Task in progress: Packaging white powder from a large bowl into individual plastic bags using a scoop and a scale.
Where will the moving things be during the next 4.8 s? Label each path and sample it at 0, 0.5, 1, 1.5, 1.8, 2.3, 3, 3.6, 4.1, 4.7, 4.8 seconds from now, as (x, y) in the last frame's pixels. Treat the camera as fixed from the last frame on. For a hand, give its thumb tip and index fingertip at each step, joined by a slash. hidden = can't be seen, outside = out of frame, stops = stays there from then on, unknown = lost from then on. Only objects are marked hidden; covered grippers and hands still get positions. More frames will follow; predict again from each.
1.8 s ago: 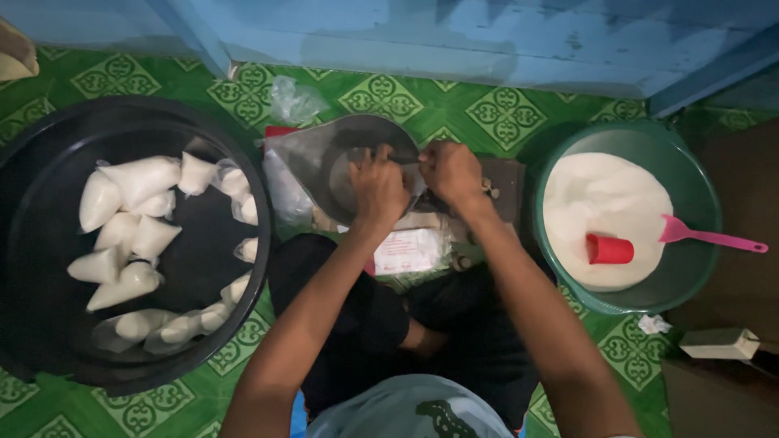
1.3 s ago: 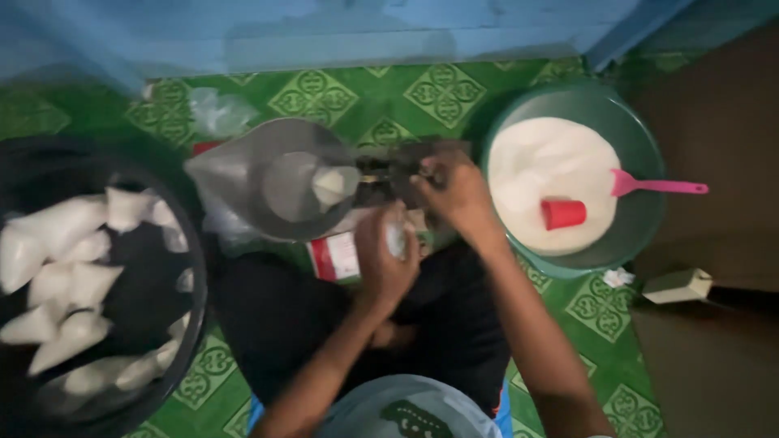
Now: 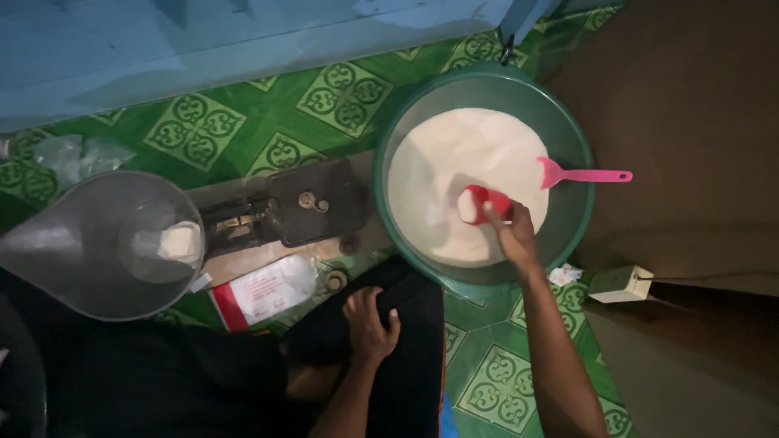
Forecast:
red plastic cup: (484, 206) (473, 209) (464, 213) (469, 200) (469, 197) (485, 202) (261, 254) (157, 237) (149, 234) (141, 235) (138, 237)
small clear bag of white powder: (180, 242) (180, 242) (180, 242) (180, 242) (180, 242) (180, 242) (180, 242) (185, 249) (227, 228) (219, 227) (216, 229)
left hand: (394, 310)/(381, 290) (393, 309)/(381, 290) (391, 309)/(379, 288) (391, 307)/(380, 288) (391, 309)/(379, 290) (388, 312)/(377, 292) (380, 324)/(369, 304) (108, 299)/(101, 308) (171, 238)/(166, 212) (170, 226)/(163, 205) (170, 225)/(159, 198)
right hand: (485, 202)/(488, 203) (478, 206)/(507, 207) (460, 213)/(484, 206) (448, 203)/(457, 191) (481, 200)/(487, 203) (493, 208)/(513, 197) (292, 248)/(333, 212) (192, 224)/(234, 200) (182, 224)/(228, 196) (173, 230)/(223, 192) (169, 231)/(217, 192)

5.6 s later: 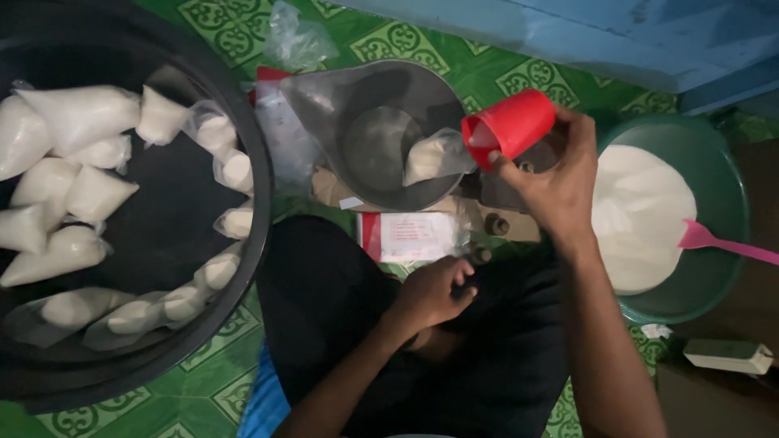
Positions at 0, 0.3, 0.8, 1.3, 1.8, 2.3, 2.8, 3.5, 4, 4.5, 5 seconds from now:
red plastic cup: (509, 128) (507, 126) (504, 127) (501, 127) (496, 128) (500, 128) (498, 128) (483, 125) (497, 126) (492, 126) (482, 126)
left hand: (472, 291)/(470, 272) (454, 291)/(447, 275) (441, 286)/(431, 269) (438, 285)/(428, 271) stops
right hand: (486, 158)/(551, 113) (481, 159)/(551, 111) (477, 161)/(545, 110) (473, 162)/(545, 111) (468, 164)/(538, 111) (470, 165)/(541, 111) (470, 166)/(538, 111) (460, 165)/(527, 110) (471, 165)/(541, 111) (468, 166)/(538, 110) (458, 167)/(525, 111)

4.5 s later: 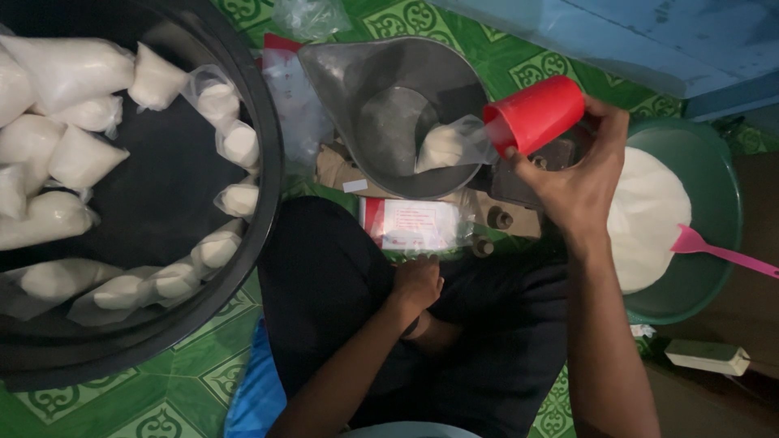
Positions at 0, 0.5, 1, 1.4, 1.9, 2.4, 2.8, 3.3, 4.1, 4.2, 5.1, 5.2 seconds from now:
red plastic cup: (534, 116) (525, 114) (530, 114) (535, 114) (526, 112) (520, 112) (531, 114) (518, 110) stops
right hand: (503, 156)/(586, 103) (493, 157)/(574, 102) (497, 157)/(575, 105) (501, 154)/(585, 102) (492, 153)/(574, 97) (488, 151)/(567, 96) (499, 156)/(578, 101) (489, 151)/(570, 97) (496, 149)/(561, 99) stops

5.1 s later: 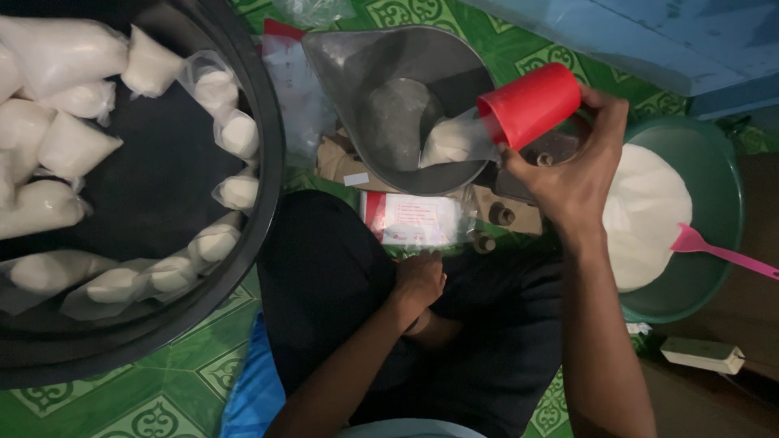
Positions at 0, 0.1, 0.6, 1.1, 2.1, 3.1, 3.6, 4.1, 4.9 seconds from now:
red plastic cup: (529, 106) (530, 107) (532, 107) (532, 108) (531, 112) (627, 177) (679, 239) (641, 244) (634, 245)
left hand: (444, 274)/(437, 263) (444, 274)/(437, 262) (446, 275)/(438, 263) (445, 275)/(437, 262) (445, 275)/(435, 264) (436, 283)/(422, 279) (414, 288)/(412, 274) (402, 287)/(401, 264) (510, 203)/(516, 183)
right hand: (505, 148)/(578, 93) (505, 147)/(578, 94) (507, 148)/(581, 94) (505, 151)/(581, 94) (507, 153)/(579, 100) (659, 188)/(652, 166) (665, 237)/(709, 244) (648, 244)/(666, 246) (561, 160)/(580, 140)

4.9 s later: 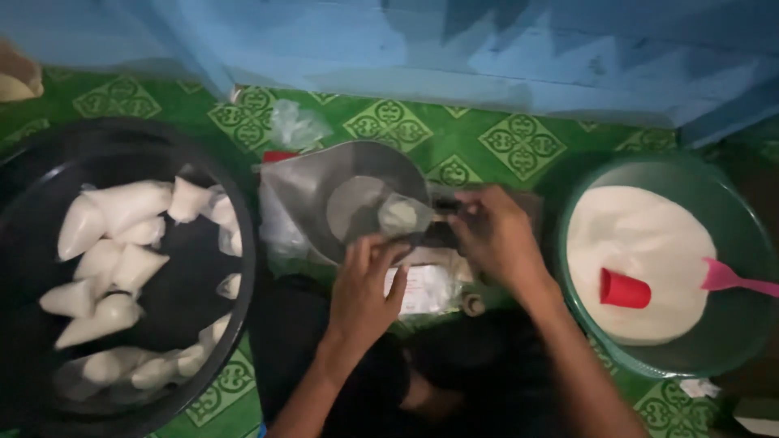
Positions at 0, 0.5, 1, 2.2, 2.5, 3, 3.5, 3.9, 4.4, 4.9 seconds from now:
red plastic cup: (624, 290) (624, 290) (624, 290) (624, 290) (624, 290) (631, 286) (615, 283) (642, 256) (634, 255) (659, 265)
left hand: (404, 265)/(407, 248) (376, 232)/(390, 212) (377, 230)/(391, 211) (402, 214)/(398, 213) (412, 204)/(404, 208) (490, 354)/(491, 347) (483, 363)/(475, 351) (469, 367)/(463, 351) (466, 370)/(457, 351) (475, 365)/(465, 349)
right hand: (450, 221)/(461, 202) (406, 195)/(414, 196) (408, 192)/(418, 194) (428, 197)/(428, 188) (455, 205)/(463, 198) (605, 264)/(620, 260) (611, 278)/(646, 286) (643, 242)/(666, 265) (666, 254)/(674, 254) (700, 268)/(709, 258)

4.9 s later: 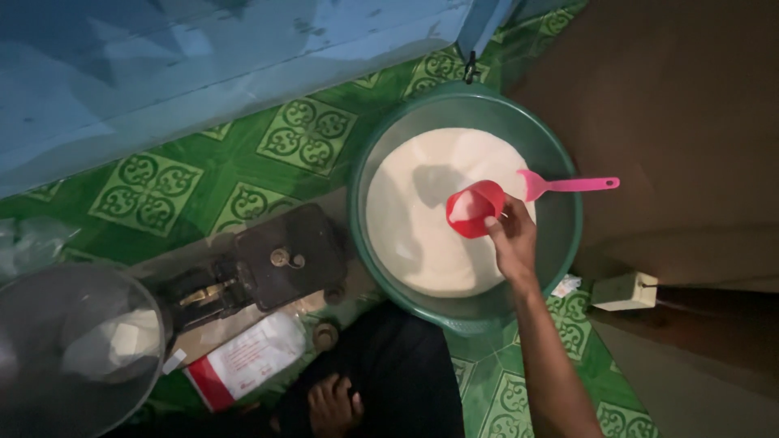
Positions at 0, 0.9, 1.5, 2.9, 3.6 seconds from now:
red plastic cup: (476, 208) (356, 265) (109, 347) (50, 366) (38, 371)
left hand: (355, 395)/(345, 379) (358, 395)/(351, 389) (342, 435)/(342, 425) (350, 419)/(346, 426) (347, 421)/(345, 432)
right hand: (488, 216)/(495, 198) (362, 295)/(383, 248) (97, 383)/(125, 326) (44, 409)/(50, 357) (32, 416)/(38, 366)

